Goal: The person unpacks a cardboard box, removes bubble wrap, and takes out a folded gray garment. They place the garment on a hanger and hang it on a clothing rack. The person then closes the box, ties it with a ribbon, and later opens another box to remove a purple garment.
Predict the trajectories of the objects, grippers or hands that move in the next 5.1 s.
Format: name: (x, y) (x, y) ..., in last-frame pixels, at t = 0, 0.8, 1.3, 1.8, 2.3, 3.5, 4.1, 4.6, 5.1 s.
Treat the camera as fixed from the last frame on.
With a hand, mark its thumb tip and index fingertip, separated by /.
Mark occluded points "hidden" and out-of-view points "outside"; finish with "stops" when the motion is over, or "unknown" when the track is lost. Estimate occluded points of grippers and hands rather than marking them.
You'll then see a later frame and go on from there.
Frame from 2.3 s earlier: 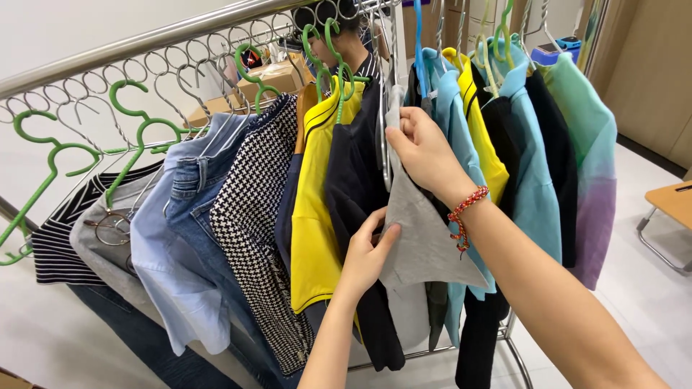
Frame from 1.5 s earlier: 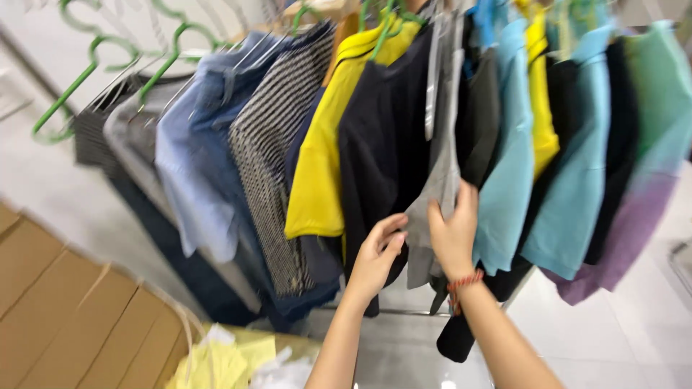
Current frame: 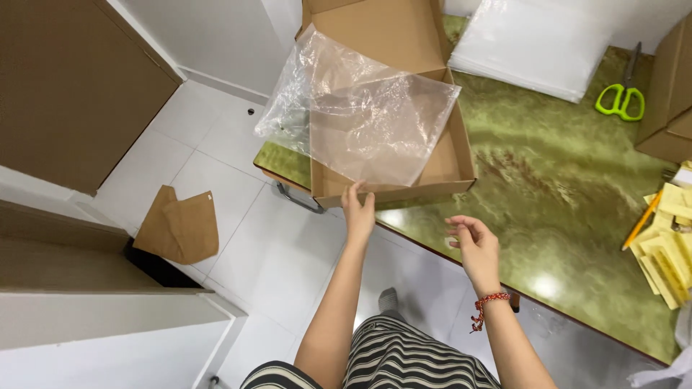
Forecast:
clear plastic zip bag: (357, 110) (357, 110) (375, 125) (423, 159) (421, 159) (405, 170) (408, 172) (398, 179) (394, 183)
left hand: (372, 194)/(365, 181) (400, 185)/(398, 172) (368, 179)/(385, 150) (297, 192)/(298, 172) (320, 176)/(323, 179) (305, 191)/(301, 194) (289, 162)/(295, 165) (278, 182)/(269, 179) (375, 105)/(374, 105)
right hand: (460, 227)/(451, 219) (430, 169)/(426, 164) (440, 158)/(456, 138) (513, 192)/(507, 191) (504, 149)/(502, 146) (481, 139)/(480, 137) (480, 116)/(478, 121) (445, 113)/(440, 119) (406, 125)/(400, 127)

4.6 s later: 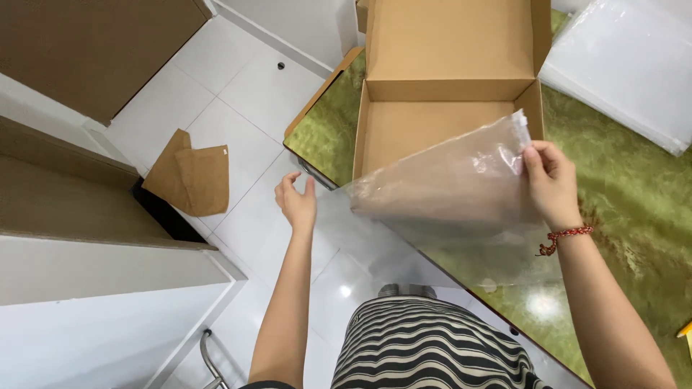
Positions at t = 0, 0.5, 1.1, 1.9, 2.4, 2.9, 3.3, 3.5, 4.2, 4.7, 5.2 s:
clear plastic zip bag: (443, 205) (441, 215) (438, 196) (466, 193) (468, 199) (459, 207) (484, 201) (505, 179) (484, 204) (479, 211) (611, 153)
left hand: (309, 181)/(299, 174) (453, 136)/(451, 135) (444, 102)/(440, 106) (394, 137)/(382, 139) (400, 179)/(383, 173) (383, 184)/(384, 180) (387, 152)/(393, 151) (394, 116)/(411, 110) (409, 179)/(396, 164) (415, 187)/(413, 163) (542, 113)/(547, 81)
right hand: (527, 151)/(517, 156) (479, 160)/(470, 160) (488, 147)/(481, 154) (604, 169)/(601, 164) (525, 256)/(508, 264) (525, 263)/(520, 260) (613, 237)/(604, 240) outside/(665, 203) (572, 208)/(603, 198) (529, 282)/(537, 271) outside

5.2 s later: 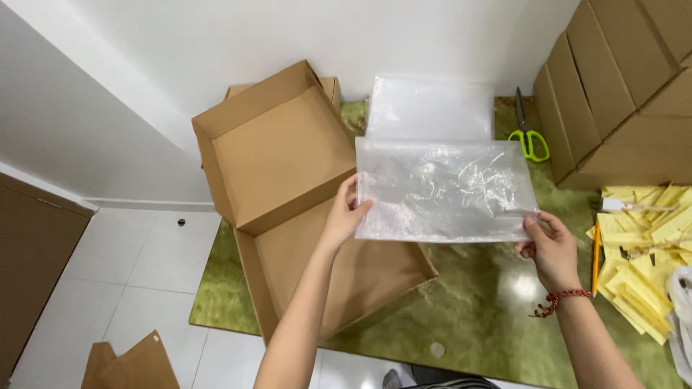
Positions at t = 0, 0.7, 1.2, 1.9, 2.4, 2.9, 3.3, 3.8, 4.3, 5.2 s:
clear plastic zip bag: (446, 190) (432, 119) (433, 113) stops
plain cardboard box with hinged lid: (308, 205) (308, 205) (308, 205) (314, 198) (315, 188) (333, 232) (332, 266) (334, 266) (331, 266) (305, 278)
left hand: (370, 201)/(361, 175) (381, 211)/(371, 198) (299, 251)/(288, 240) (262, 297)/(256, 285) (260, 279)/(254, 270) (227, 263)/(229, 250) (224, 305)/(234, 287) (263, 326)/(249, 311) (242, 324)/(241, 303) (120, 322)/(164, 274)
right hand: (526, 220)/(529, 217) (485, 143)/(495, 137) (401, 128)/(400, 129) (350, 119)/(353, 129) (375, 142)/(377, 145) (406, 186)/(407, 160) (440, 274)/(455, 233) (450, 313)/(433, 277) (451, 307)/(431, 271) (437, 239)/(432, 205)

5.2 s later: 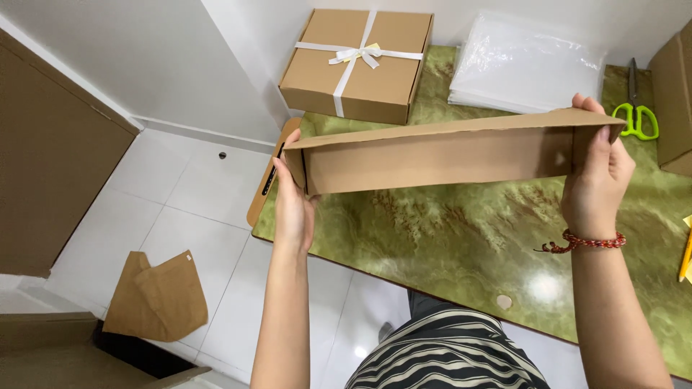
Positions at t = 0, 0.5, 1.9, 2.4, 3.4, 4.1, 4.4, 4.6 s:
plain cardboard box with hinged lid: (443, 155) (445, 140) (434, 132) (469, 163) (512, 146) hidden hidden hidden
left hand: (273, 156)/(300, 131) (278, 141)/(300, 116) (296, 139)/(300, 119) (327, 186)/(325, 169) (410, 206)/(386, 182) outside unknown
right hand: (602, 129)/(588, 104) (629, 121)/(596, 89) (574, 97)/(564, 80) (603, 178)/(607, 144) (623, 205)/(631, 209) unknown

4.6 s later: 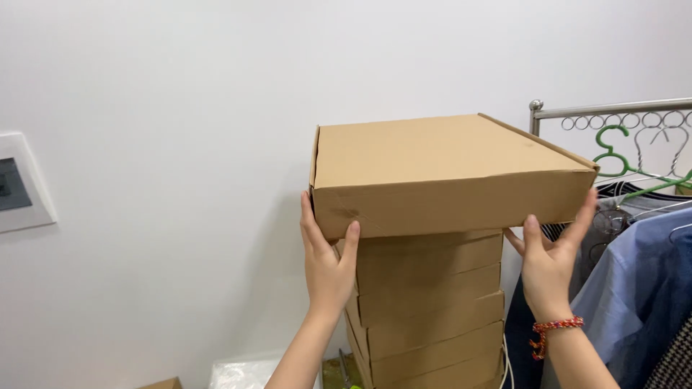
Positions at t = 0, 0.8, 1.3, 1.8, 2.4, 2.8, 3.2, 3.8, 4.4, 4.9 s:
plain cardboard box with hinged lid: (443, 176) (425, 148) hidden hidden hidden hidden hidden hidden hidden hidden
cardboard gift box: (162, 385) (162, 385) (162, 385) (162, 385) (162, 385) (162, 385) outside outside outside outside
left hand: (353, 225)/(302, 194) (378, 212)/(379, 180) (350, 299)/(347, 270) outside outside outside outside outside outside outside
right hand: (531, 218)/(595, 194) (468, 194)/(481, 161) (416, 283)/(430, 252) outside outside outside outside outside outside outside

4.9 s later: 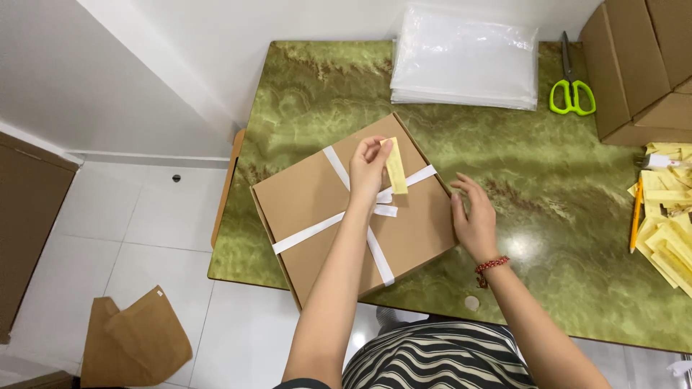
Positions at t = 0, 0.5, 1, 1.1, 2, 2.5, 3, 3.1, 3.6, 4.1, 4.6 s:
cardboard gift box: (351, 211) (351, 211) (351, 211) (351, 211) (351, 211) (351, 211) (360, 203) (359, 207) (366, 205) stops
white ribbon: (381, 203) (381, 203) (381, 203) (381, 203) (381, 203) (381, 203) (374, 203) (374, 200) (366, 208) (366, 207) (359, 208)
small yellow paper slip: (396, 165) (413, 176) (414, 180) (412, 179) (478, 210) (684, 192) hidden hidden hidden hidden hidden
left hand: (393, 142)/(386, 139) (387, 160)/(394, 153) (417, 173)/(414, 161) (419, 176)/(413, 165) (471, 185)/(468, 194) (546, 195)/(528, 198) (488, 193)/(484, 200) (473, 198)/(468, 203) (344, 226)/(330, 216) (350, 230)/(343, 231) (256, 233)/(254, 238)
right hand: (456, 195)/(451, 184) (418, 189)/(415, 182) (420, 194)/(417, 188) (418, 197)/(418, 189) (485, 222)/(477, 223) (666, 223)/(656, 223) (594, 173)/(593, 177) (549, 172)/(547, 173) (391, 206)/(391, 196) (389, 212)/(391, 208) (394, 207)/(399, 206)

